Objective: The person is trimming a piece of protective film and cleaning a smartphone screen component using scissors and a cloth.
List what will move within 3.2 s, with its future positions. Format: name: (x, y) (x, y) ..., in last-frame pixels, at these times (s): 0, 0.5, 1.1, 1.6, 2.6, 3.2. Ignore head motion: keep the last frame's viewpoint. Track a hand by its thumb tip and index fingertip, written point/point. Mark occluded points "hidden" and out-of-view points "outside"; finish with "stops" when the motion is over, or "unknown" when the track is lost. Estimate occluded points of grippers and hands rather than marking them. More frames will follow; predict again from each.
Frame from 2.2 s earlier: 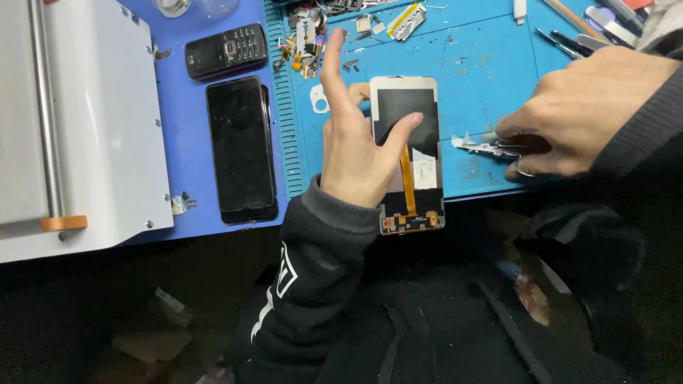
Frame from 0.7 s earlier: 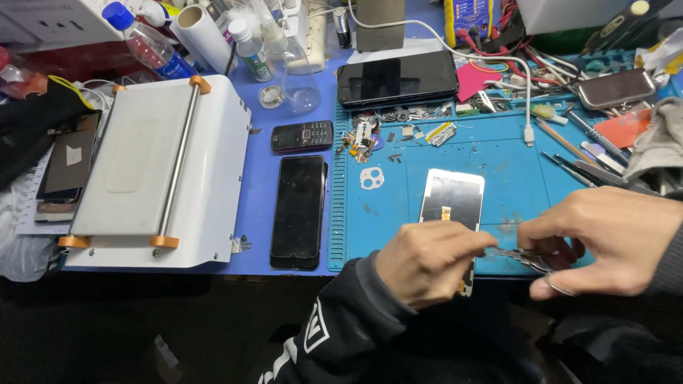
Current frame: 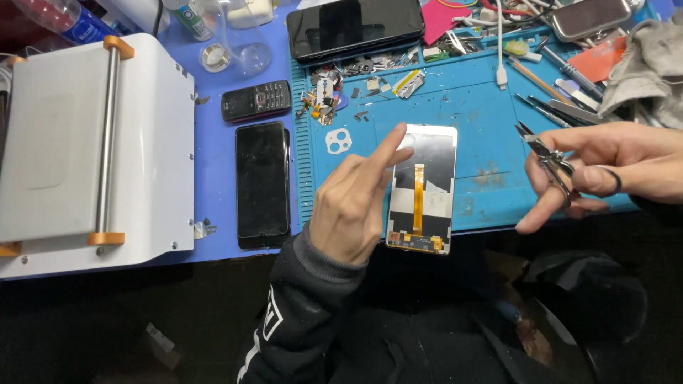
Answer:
small silver scissors: (555, 165) (502, 193) (491, 192) (469, 185) (535, 156) (535, 156)
left hand: (374, 181)/(398, 127) (443, 185)/(452, 172) (445, 180)/(459, 169) (451, 186)/(451, 163) (418, 168)/(427, 149) (415, 167)/(417, 161)
right hand: (582, 178)/(546, 183) (517, 222)/(489, 215) (499, 231)/(506, 220) (472, 219)/(472, 190) (530, 153)/(537, 123) (448, 175)/(432, 155)

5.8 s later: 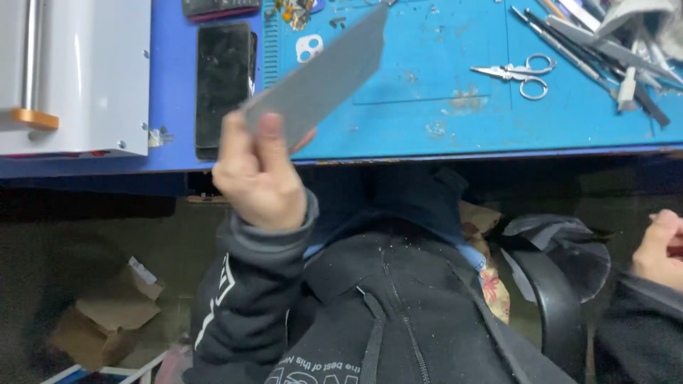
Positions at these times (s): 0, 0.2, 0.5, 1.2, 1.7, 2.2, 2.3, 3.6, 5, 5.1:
smartphone screen panel with white film: (317, 80) (329, 95) (394, 82) (486, 62) (353, 74) (368, 81) stops
white plastic camera lens cover with holes: (309, 48) (309, 48) (309, 48) (309, 48) (309, 48) (309, 48) (309, 48) (402, 42) (456, 118) (458, 119)
left hand: (285, 116)/(285, 90) (270, 130)/(270, 101) (361, 149)/(335, 112) (375, 159)/(333, 84) (361, 124)/(357, 77) (357, 169)/(343, 99) (339, 186)/(320, 107) (298, 140)/(294, 116) (374, 166)/(382, 143) (356, 165)/(375, 146)
right hand: (650, 227)/(646, 231) (587, 132)/(579, 133) (436, 114)/(423, 93) (487, 79)/(496, 33) (471, 66)/(476, 22) (497, 75)/(492, 54) (491, 64)/(486, 40) (412, 46)/(414, 24) (480, 137)/(447, 107) (485, 139)/(450, 108)

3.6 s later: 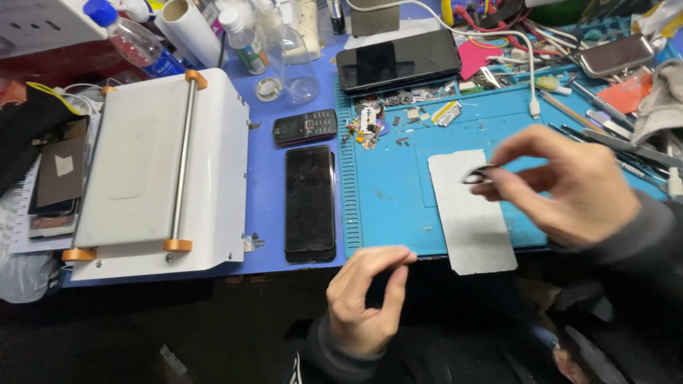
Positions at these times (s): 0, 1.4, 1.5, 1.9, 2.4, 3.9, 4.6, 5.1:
white plastic camera lens cover with holes: (480, 175) (524, 224) (526, 224) (546, 212) (548, 215) (459, 225) (457, 221) (463, 169)
left hand: (406, 268)/(406, 251) (484, 293)/(482, 268) (482, 303)/(487, 278) unknown
right hand: (496, 183)/(495, 166) (554, 244)/(520, 220) (559, 246)/(523, 221) (571, 247)/(546, 222) (572, 246)/(540, 215) (494, 226)/(466, 209) (490, 214)/(468, 197) (490, 208)/(464, 197)

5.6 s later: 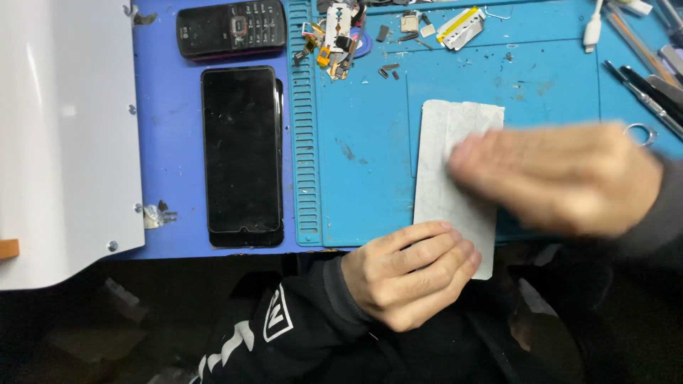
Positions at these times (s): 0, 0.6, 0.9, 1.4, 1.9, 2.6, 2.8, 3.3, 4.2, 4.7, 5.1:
white plastic camera lens cover with holes: (475, 115) (475, 122) (475, 126) (480, 106) (481, 107) (494, 134) (482, 127) (456, 122) (453, 127) (458, 124) (516, 138)
right hand: (489, 180)/(459, 159) (502, 191)/(466, 164) (511, 155)/(479, 135) (526, 153)/(499, 130) (480, 130)/(483, 91) (494, 136)/(505, 90) (483, 123)/(485, 100) (465, 120)/(464, 93) (464, 135)/(460, 113) (464, 145)/(462, 124) (517, 121)/(514, 104)

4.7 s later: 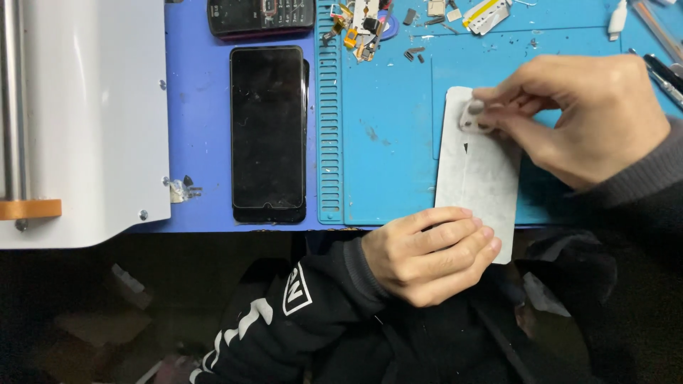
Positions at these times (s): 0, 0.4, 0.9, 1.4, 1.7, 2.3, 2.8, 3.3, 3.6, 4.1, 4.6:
white plastic camera lens cover with holes: (476, 116) (532, 132) hidden hidden hidden (558, 111) (558, 111) (558, 111) (545, 125) (556, 121) (560, 116)
left hand: (472, 247)/(491, 240) (476, 249)/(495, 242) (479, 260)/(498, 251) (477, 264)/(505, 250) (478, 266)/(510, 252) (487, 259)/(511, 257) (487, 249)/(510, 251) (478, 245)/(495, 243) stops
right hand: (482, 136)/(481, 115) (534, 114)/(532, 98) (506, 167)/(486, 136) (494, 162)/(501, 149) (482, 143)/(495, 134) (639, 107)/(658, 103) (666, 96)/(676, 110) (648, 116)/(642, 95) (558, 146)/(562, 115) (557, 137)/(574, 99) (584, 134)/(592, 104)

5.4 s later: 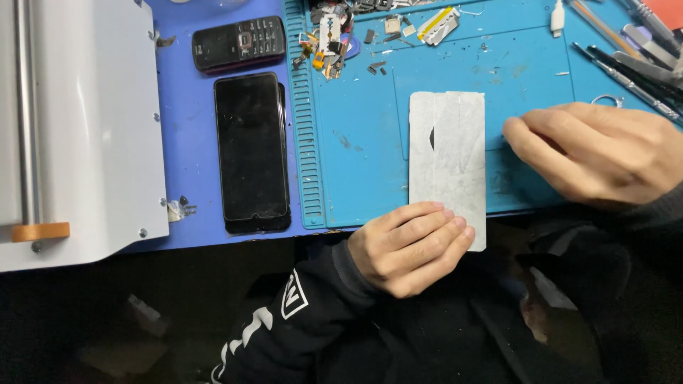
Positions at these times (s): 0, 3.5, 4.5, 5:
left hand: (452, 235)/(465, 230) (257, 206)/(251, 197) (263, 207)/(260, 196) outside/(413, 362)

